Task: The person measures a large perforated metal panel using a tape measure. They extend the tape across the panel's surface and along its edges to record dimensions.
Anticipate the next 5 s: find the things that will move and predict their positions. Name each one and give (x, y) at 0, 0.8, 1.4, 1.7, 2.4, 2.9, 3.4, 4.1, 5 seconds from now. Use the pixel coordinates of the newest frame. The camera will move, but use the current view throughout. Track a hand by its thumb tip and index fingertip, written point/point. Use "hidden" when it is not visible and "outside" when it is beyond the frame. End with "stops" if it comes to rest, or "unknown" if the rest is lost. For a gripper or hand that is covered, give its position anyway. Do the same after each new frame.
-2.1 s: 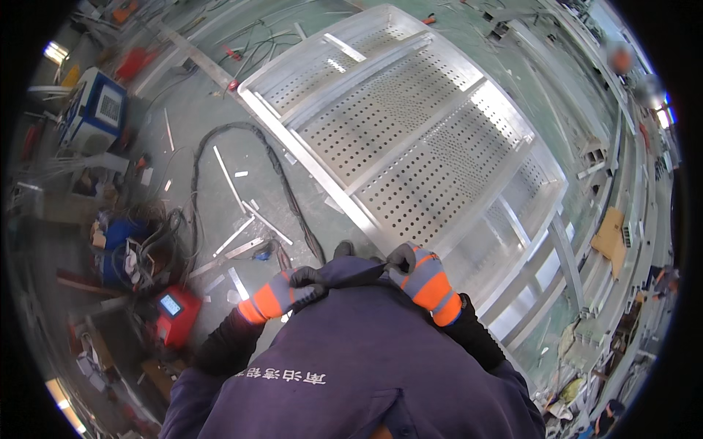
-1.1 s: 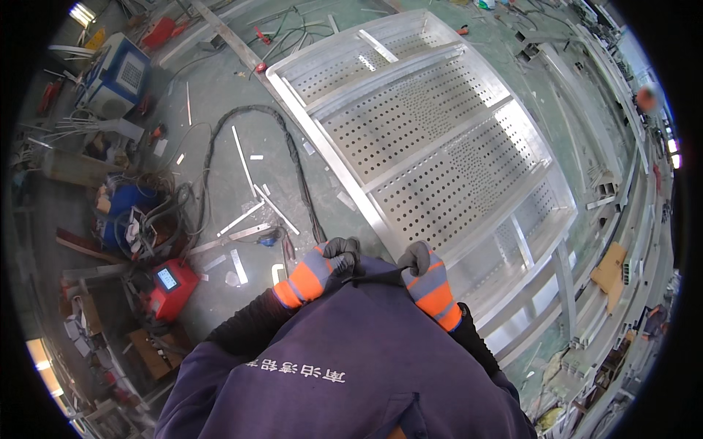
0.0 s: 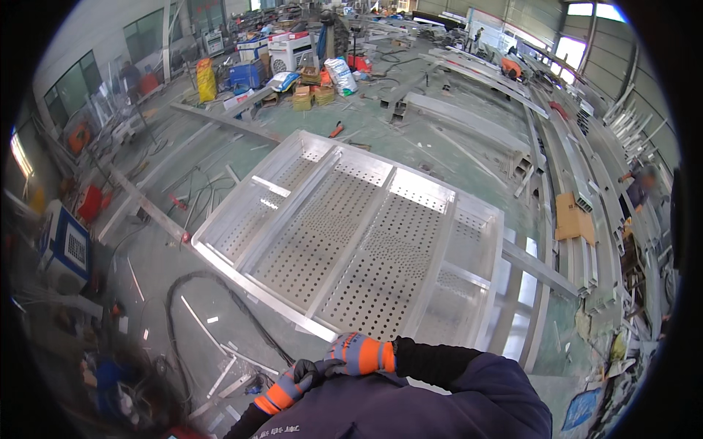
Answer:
left hand: (312, 378)/(314, 375) (305, 378)/(306, 377) (302, 376)/(307, 373) (307, 385)/(307, 382) (281, 372)/(287, 376) (280, 367)/(287, 370) (290, 372)/(289, 369) (261, 370)/(264, 370) (217, 391)/(219, 391)
right hand: (334, 370)/(332, 364) (356, 357)/(349, 354) (374, 368)/(367, 365) (370, 378)/(362, 366) (366, 376)/(360, 364) (364, 358)/(357, 359) (296, 376)/(308, 374) (289, 379)/(301, 372) (368, 368)/(364, 369)

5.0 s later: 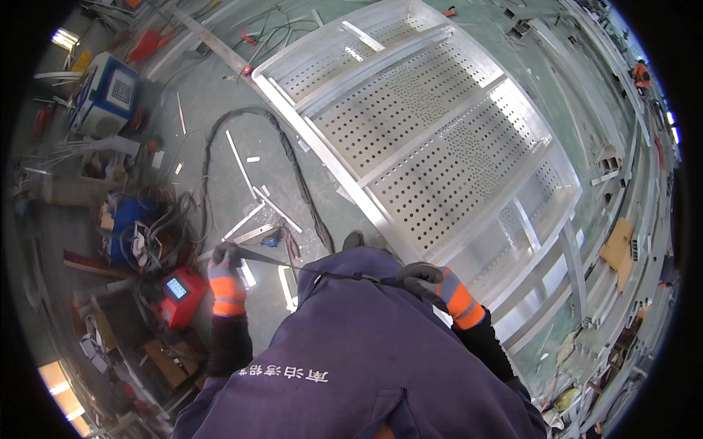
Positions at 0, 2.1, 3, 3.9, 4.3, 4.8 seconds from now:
left hand: (231, 249)/(233, 249) (351, 236)/(353, 235) (258, 213)/(259, 218) (277, 136)/(274, 139) (358, 79)/(355, 73) (376, 77)/(366, 79)
right hand: (409, 280)/(403, 277) (412, 340)/(405, 344) (412, 254)/(409, 260) (374, 217)/(375, 229) (359, 124)/(361, 134) (416, 77)/(423, 81)

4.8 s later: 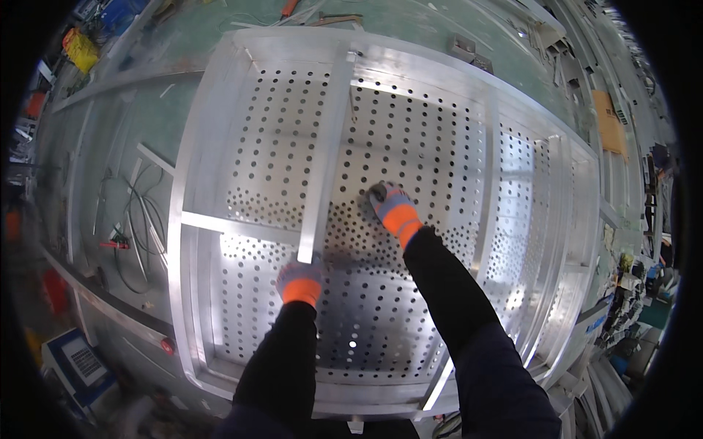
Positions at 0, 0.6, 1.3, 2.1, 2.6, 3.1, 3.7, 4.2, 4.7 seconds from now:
thin wooden pencil: (353, 108) (350, 106) (418, 311) hidden hidden hidden hidden hidden hidden
left hand: (316, 258)/(303, 264) (319, 266)/(302, 265) (312, 250)/(289, 255) (281, 387)/(275, 383) (288, 418)/(288, 412) (309, 428)/(303, 421) (314, 412)/(311, 406) (289, 399)/(286, 397) (291, 400)/(290, 396)
right hand: (369, 197)/(378, 188) (354, 122)/(358, 121) (404, 337)/(395, 340) unknown

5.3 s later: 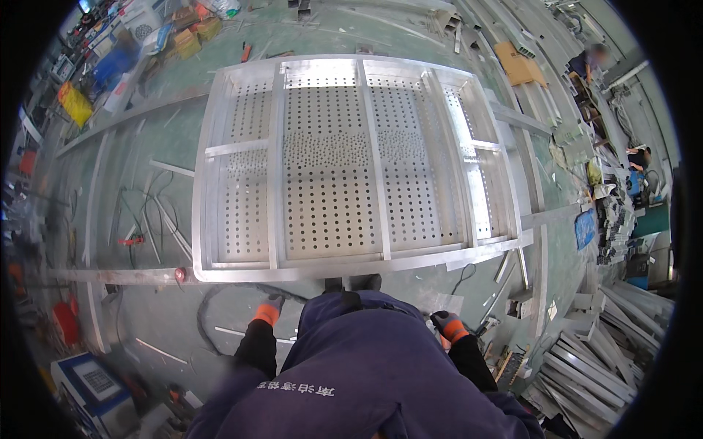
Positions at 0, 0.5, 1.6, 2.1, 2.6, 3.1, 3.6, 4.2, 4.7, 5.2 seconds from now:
red and black tape measure: (180, 274) (180, 274) (180, 274) (180, 274) (192, 281) (188, 272) (388, 271) (238, 259) (320, 203) (339, 186)
left hand: (280, 296)/(279, 301) (278, 300)/(277, 303) (285, 325)/(283, 326) (217, 321)/(206, 319) (202, 284)/(194, 278) (193, 269)/(191, 268) (390, 294)/(382, 267) (247, 257)/(241, 259) (325, 205)/(321, 206) (343, 184)/(338, 180)
right hand: (430, 316)/(431, 317) (431, 325)/(430, 326) (440, 261)/(438, 262) (423, 294)/(426, 298) (311, 277)/(314, 270) (301, 281)/(302, 272) (395, 281)/(392, 274) (413, 245)/(413, 241) (390, 214)/(391, 203) (406, 185)/(406, 182)

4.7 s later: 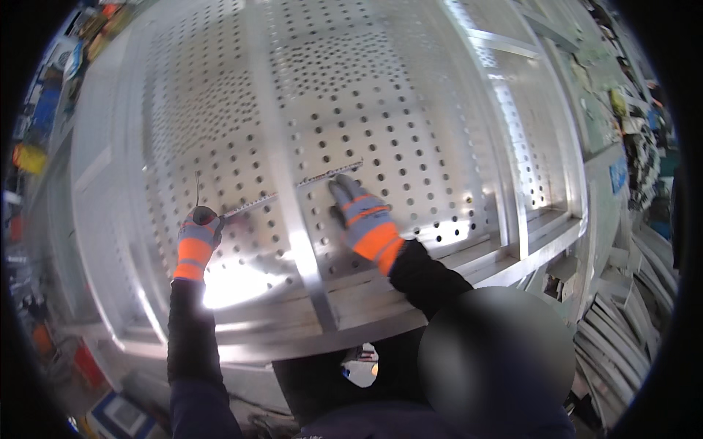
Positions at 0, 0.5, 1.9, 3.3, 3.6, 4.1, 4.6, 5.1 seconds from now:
red and black tape measure: (207, 217) (244, 170) (226, 215) (215, 201) (215, 198) stops
left hand: (218, 216)/(214, 219) (248, 165)/(239, 159) (235, 206)/(231, 201) (219, 194)/(218, 190) (221, 194)/(220, 190) (222, 196)/(221, 194) (221, 195)/(220, 192) (225, 195)/(222, 186)
right hand: (334, 211)/(333, 185) (365, 136)/(366, 130) (423, 141)/(423, 136) (372, 163)/(375, 149) (372, 171)/(369, 163) (365, 183)/(373, 168) (380, 182)/(378, 175) (384, 158)/(388, 146)

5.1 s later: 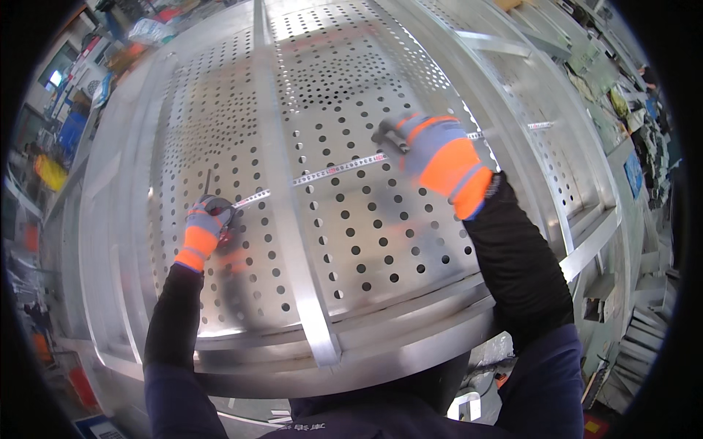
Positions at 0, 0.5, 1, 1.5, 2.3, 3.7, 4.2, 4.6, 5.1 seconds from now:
red and black tape measure: (222, 213) (235, 202) (237, 202) (224, 175) (229, 114) stops
left hand: (230, 215)/(228, 206) (238, 207)/(235, 205) (241, 206)/(237, 201) (225, 176)/(218, 175) (229, 118)/(224, 115) stops

